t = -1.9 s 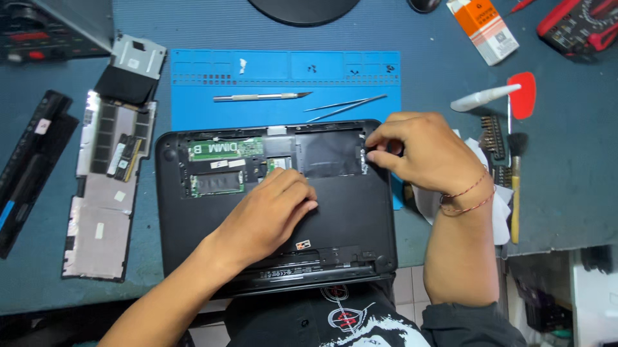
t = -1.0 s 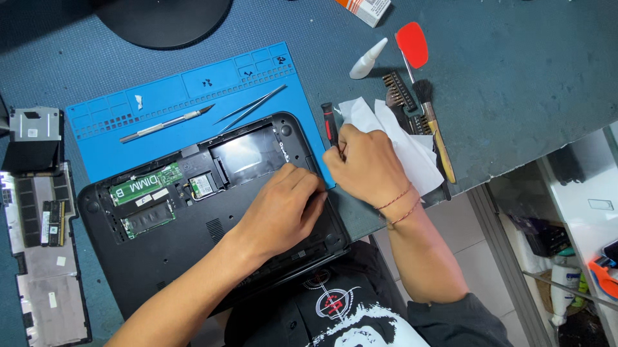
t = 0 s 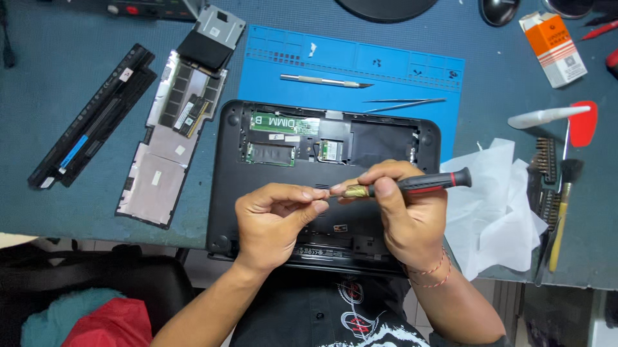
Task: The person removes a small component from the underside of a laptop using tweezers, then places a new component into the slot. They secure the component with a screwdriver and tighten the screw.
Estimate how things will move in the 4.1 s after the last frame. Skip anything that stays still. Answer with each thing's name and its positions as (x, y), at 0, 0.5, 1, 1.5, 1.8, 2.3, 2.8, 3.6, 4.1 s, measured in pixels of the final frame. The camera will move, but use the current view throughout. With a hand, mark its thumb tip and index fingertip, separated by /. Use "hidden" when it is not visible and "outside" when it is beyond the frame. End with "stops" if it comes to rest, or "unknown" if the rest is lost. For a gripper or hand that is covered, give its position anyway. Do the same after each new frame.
black and red screwdriver: (406, 185) (386, 193) (375, 173) (371, 134) (365, 135) (342, 143) (332, 148) hidden hidden
left hand: (324, 207)/(310, 198) (320, 208)/(302, 203) (327, 213)/(304, 180) (332, 184)/(322, 159) (325, 178)/(317, 154) (308, 180)/(306, 160) (305, 183)/(308, 160) (305, 182)/(314, 155) (306, 181)/(316, 152)
right hand: (381, 176)/(360, 183) (348, 191)/(343, 191) (339, 175)/(335, 173) (342, 137)/(353, 132) (333, 137)/(346, 138) (316, 141)/(326, 147) (306, 147)/(319, 148) (317, 154)/(346, 138) (308, 148)/(338, 135)

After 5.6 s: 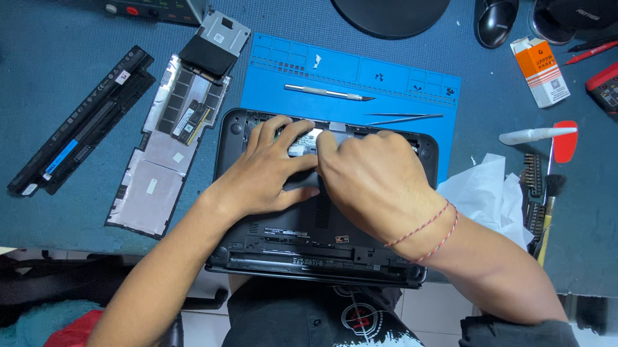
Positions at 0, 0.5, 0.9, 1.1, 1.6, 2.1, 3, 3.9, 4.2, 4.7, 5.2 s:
black and red screwdriver: hidden hidden hidden hidden hidden hidden hidden (386, 118) (452, 106) (445, 155) (448, 157)
left hand: (315, 191)/(320, 167) (316, 191)/(324, 168) (315, 192)/(323, 165) (315, 192)/(325, 163) (317, 191)/(323, 163) (316, 191)/(326, 164) (318, 194)/(325, 165) (305, 166)/(305, 164) (324, 173)/(318, 157) (322, 154)/(322, 151) (320, 152)/(327, 149)
right hand: (337, 166)/(340, 158) (327, 161)/(346, 151) (329, 156)/(351, 154) (352, 171)/(332, 150) (338, 171)/(329, 141) (329, 161)/(347, 157) (325, 168)/(345, 154) (399, 126)/(391, 116) (456, 117)/(452, 101) (444, 156)/(450, 155) (445, 154)/(455, 148)

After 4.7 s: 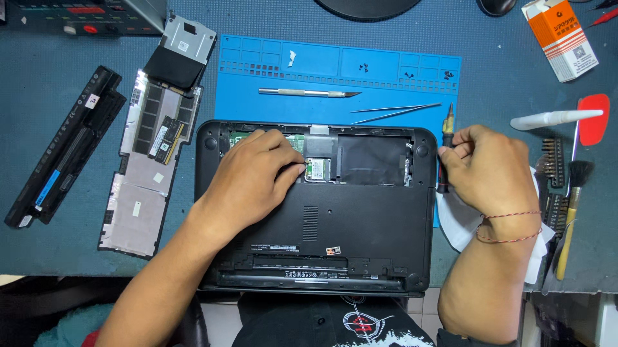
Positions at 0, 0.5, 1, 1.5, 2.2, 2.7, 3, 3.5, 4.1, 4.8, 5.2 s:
right hand: (445, 151)/(452, 149) (446, 150)/(458, 141) (328, 164)/(312, 159) (331, 165)/(318, 164) (321, 170)/(310, 163) (316, 167)/(310, 162) (320, 171)/(314, 170) (308, 184)/(316, 186) (320, 183)/(319, 180) (328, 187)/(318, 178) (327, 178)/(317, 169)

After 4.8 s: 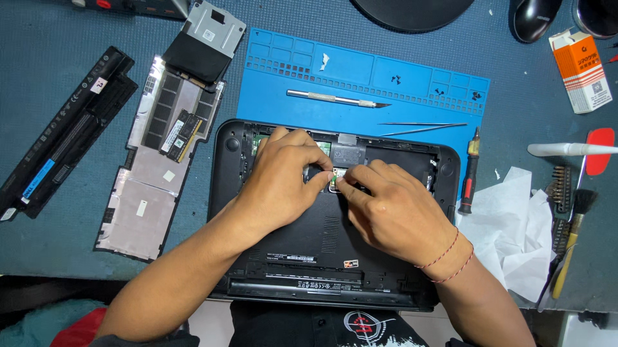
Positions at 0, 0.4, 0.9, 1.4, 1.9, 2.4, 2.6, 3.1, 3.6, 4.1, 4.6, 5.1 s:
left hand: (325, 176)/(328, 172) (324, 177)/(326, 171) (326, 174)/(328, 169) (327, 177)/(326, 166) (327, 173)/(326, 164) (319, 177)/(320, 174) (323, 202)/(323, 198) (332, 204)/(329, 198) (330, 204)/(330, 197) (331, 209)/(332, 199) stops
right hand: (353, 200)/(342, 189) (353, 191)/(342, 180) (348, 196)/(344, 187) (345, 195)/(341, 190) (354, 200)/(342, 189) (344, 188)/(335, 190) (347, 185)/(339, 188) (349, 190)/(340, 191) (352, 194)/(337, 187) (351, 199)/(334, 191) (342, 189)/(334, 188) (346, 193)/(341, 192)

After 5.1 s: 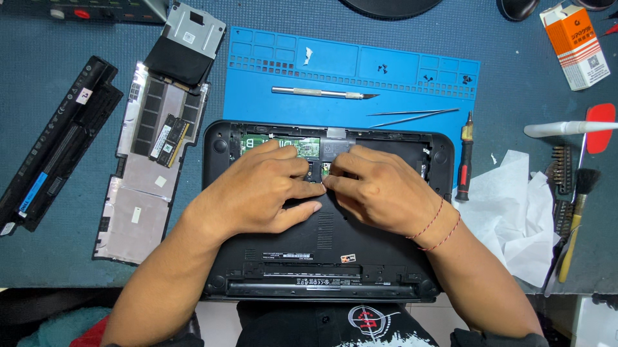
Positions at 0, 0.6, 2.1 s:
right hand: (337, 187)/(333, 187) (338, 194)/(336, 190) (327, 173)/(334, 172)

